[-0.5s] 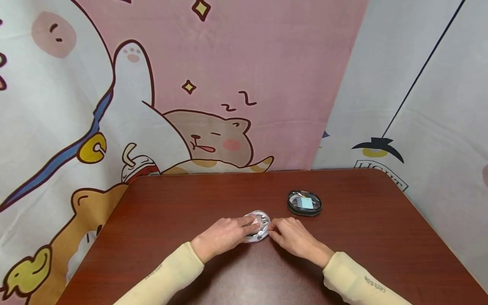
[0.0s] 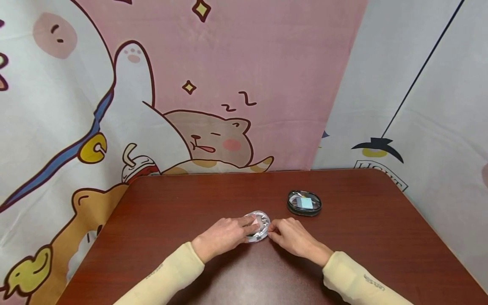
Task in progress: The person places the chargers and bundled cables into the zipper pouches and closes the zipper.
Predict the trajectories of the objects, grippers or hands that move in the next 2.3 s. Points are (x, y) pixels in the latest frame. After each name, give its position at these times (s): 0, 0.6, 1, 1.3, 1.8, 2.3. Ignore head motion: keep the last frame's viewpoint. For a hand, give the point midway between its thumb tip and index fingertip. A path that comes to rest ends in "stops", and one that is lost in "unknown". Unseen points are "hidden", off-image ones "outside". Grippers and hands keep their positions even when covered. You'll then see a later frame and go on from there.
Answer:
white-trimmed clear zipper pouch: (256, 226) (253, 224) (246, 222) (246, 222) (244, 219) hidden
left hand: (260, 235) (259, 232) (250, 221) (244, 226) (251, 228) unknown
right hand: (274, 234) (277, 232) (291, 226) (302, 225) (311, 222) unknown

